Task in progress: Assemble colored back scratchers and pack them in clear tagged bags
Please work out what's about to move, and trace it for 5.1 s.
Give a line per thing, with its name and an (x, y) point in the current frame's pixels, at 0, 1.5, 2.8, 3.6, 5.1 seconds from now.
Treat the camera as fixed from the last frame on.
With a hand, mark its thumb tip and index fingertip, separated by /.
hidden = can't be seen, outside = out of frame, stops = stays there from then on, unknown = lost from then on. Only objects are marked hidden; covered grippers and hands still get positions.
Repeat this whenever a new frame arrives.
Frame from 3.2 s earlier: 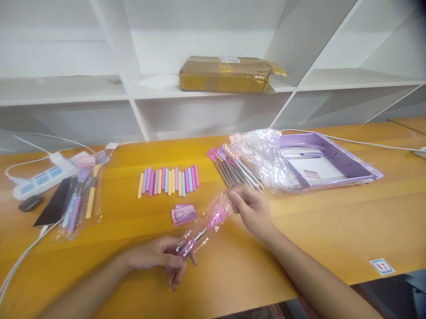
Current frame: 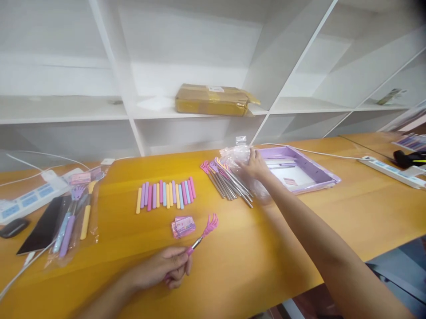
pink claw metal back scratcher: (204, 233) (215, 249) (210, 296) hidden hidden
pink handle grip: (188, 253) hidden (186, 274) (190, 279) (189, 283)
clear plastic bag: (245, 161) (253, 175) hidden hidden hidden
left hand: (190, 250)/(187, 272) (185, 254)/(186, 259) (186, 269)/(182, 273) (192, 262)/(180, 270) (194, 266)/(180, 276)
right hand: (236, 161)/(251, 148) (188, 248)/(194, 266) (187, 308)/(198, 302) (186, 300)/(204, 306) unknown

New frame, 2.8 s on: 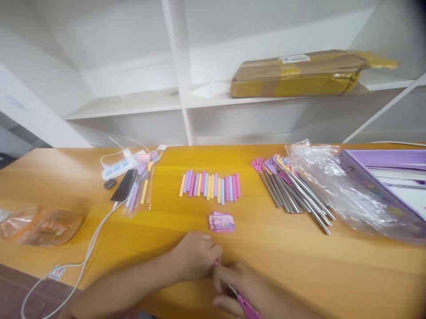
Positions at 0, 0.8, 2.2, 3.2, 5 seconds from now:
pink claw metal back scratcher: (241, 300) hidden hidden outside (269, 293)
pink handle grip: (217, 264) (221, 272) (219, 275) (218, 267) (148, 182)
left hand: (217, 259)/(213, 261) (225, 257)/(212, 258) (226, 261)/(211, 263) (226, 249)/(209, 252) (159, 180)/(154, 189)
right hand: (214, 296)/(226, 298) (215, 290)/(232, 305) unknown

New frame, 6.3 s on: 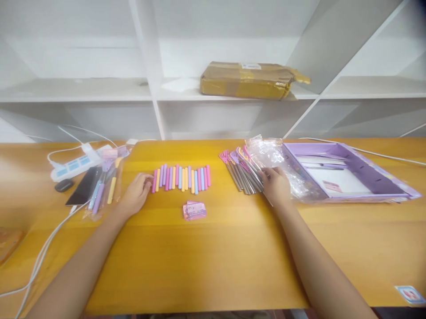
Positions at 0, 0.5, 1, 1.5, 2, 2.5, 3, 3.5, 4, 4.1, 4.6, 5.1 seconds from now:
yellow claw metal back scratcher: (117, 166) (117, 166) (116, 166) (185, 187) (195, 236) (190, 247) (183, 255) (184, 258) (183, 262) (184, 261) (179, 265) (154, 258)
yellow handle grip: (111, 191) hidden hidden hidden (183, 287) (182, 296) (164, 297) (163, 300) (162, 305) (162, 304) (158, 309) (112, 285)
clear plastic bag: (114, 180) (114, 176) (114, 173) (182, 191) (193, 247) (190, 253) (183, 257) (183, 260) (182, 262) (183, 261) (176, 265) (150, 261)
pink and purple paper tag: hidden hidden hidden (208, 174) (207, 204) (197, 211) (199, 217) (201, 220) (202, 223) (202, 223) (200, 227) (203, 206)
left hand: (150, 182)/(153, 180) (115, 177)/(119, 173) (122, 182)/(113, 180) (165, 205)/(164, 200) (202, 239)/(206, 223) (197, 231)/(198, 230) (201, 239)/(203, 231) (202, 242)/(209, 227) (202, 244)/(204, 234) (202, 244)/(205, 233) (201, 246)/(201, 242) (185, 256)/(192, 263)
right hand: (260, 170)/(257, 170) (262, 172)/(257, 171) (239, 185)/(234, 185) (216, 212)/(211, 196) (197, 235)/(201, 238) (205, 221)/(216, 219) (203, 224)/(203, 214) (204, 221)/(204, 216) (211, 212)/(210, 209) (213, 211)/(210, 214) (205, 218)/(206, 223) (208, 201)/(209, 207)

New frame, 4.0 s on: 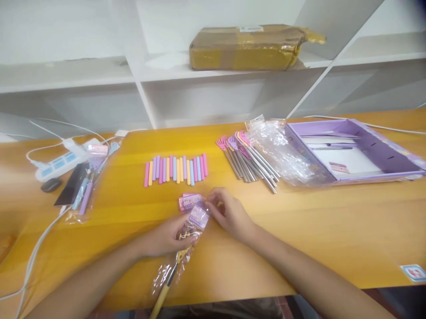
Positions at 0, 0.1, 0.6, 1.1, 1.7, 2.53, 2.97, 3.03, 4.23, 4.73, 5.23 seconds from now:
yellow claw metal back scratcher: (178, 260) (179, 259) (173, 264) (141, 262) (145, 260) (207, 208) (212, 231) (210, 231) (216, 280) (206, 270) (290, 149)
yellow handle grip: (160, 301) (160, 300) (154, 307) (102, 289) (104, 289) (181, 228) (180, 239) (179, 239) (188, 242) (135, 194) (128, 169)
clear plastic bag: (174, 264) (175, 263) (170, 267) (143, 264) (147, 263) (214, 199) (350, 104) (334, 95) (282, 150) hidden hidden
pink and purple paper tag: (198, 216) (199, 217) (197, 221) (199, 199) (192, 202) stops
left hand: (199, 239)/(202, 228) (199, 239)/(203, 227) (198, 241)/(198, 236) (180, 255)/(188, 260) (183, 254)/(191, 253) (184, 246)/(189, 246) (182, 259)/(179, 256) (181, 260)/(179, 256) (189, 224)/(181, 236) (144, 185)/(137, 199) (133, 172)/(125, 161)
right hand: (208, 204)/(207, 202) (210, 203)/(207, 208) (201, 213)/(203, 217) (204, 193)/(206, 199) (212, 209)/(199, 205) (241, 188)/(229, 184) (320, 118)/(317, 129) (314, 113)/(317, 123) (182, 275)/(198, 264) (192, 287)/(214, 279) (272, 154)/(259, 154)

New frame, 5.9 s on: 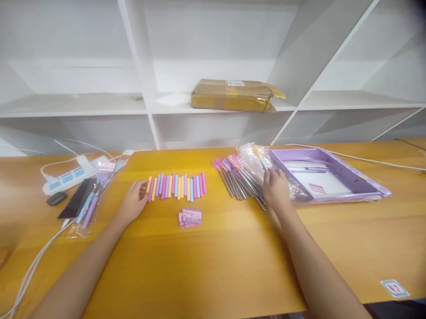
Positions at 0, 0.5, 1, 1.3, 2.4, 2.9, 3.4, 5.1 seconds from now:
yellow claw metal back scratcher: (261, 176) (251, 180) (247, 176) stops
purple claw metal back scratcher: (102, 182) (102, 182) (104, 182) (101, 181) (186, 249) (188, 249) (188, 248) (180, 272)
purple handle grip: (90, 212) (90, 212) hidden hidden (145, 292) (146, 294) (148, 291) (138, 285)
clear plastic bag: (95, 198) (95, 198) (101, 186) (98, 183) (169, 265) (172, 264) (173, 261) (175, 268)
pink paper tag: (107, 166) (107, 166) (106, 169) (103, 166) (205, 225) (203, 224) (203, 224) (204, 216)
left hand: (148, 192)/(150, 183) (143, 194)/(147, 185) (104, 192)/(99, 184) (101, 190)/(95, 181) (195, 256)/(199, 225) (196, 256)/(196, 222) (195, 253)/(195, 221) (188, 261)/(203, 237)
right hand: (265, 172)/(260, 173) (254, 179)/(253, 177) (249, 183)/(245, 182) (246, 184)/(241, 184) (203, 228)/(202, 216) (210, 220)/(208, 209) (210, 219)/(210, 215) (206, 206)/(208, 211)

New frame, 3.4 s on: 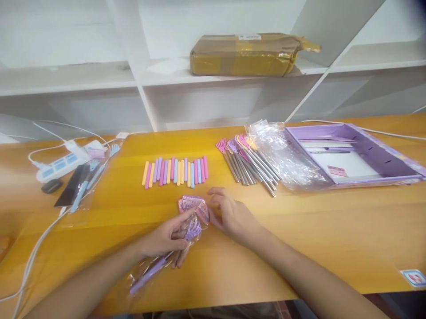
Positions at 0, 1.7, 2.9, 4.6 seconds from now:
purple claw metal back scratcher: (185, 239) (172, 267) (208, 231) (198, 238)
purple handle grip: (146, 276) (135, 272) (173, 256) (160, 257)
clear plastic bag: (168, 256) (170, 266) (224, 216) (287, 159)
pink paper tag: (202, 213) (204, 204) (193, 204) (193, 204)
left hand: (193, 244)/(194, 208) (185, 254)/(202, 226) (184, 257)/(195, 260) (188, 254)/(197, 254)
right hand: (210, 208)/(210, 204) (206, 193)/(208, 198) unknown

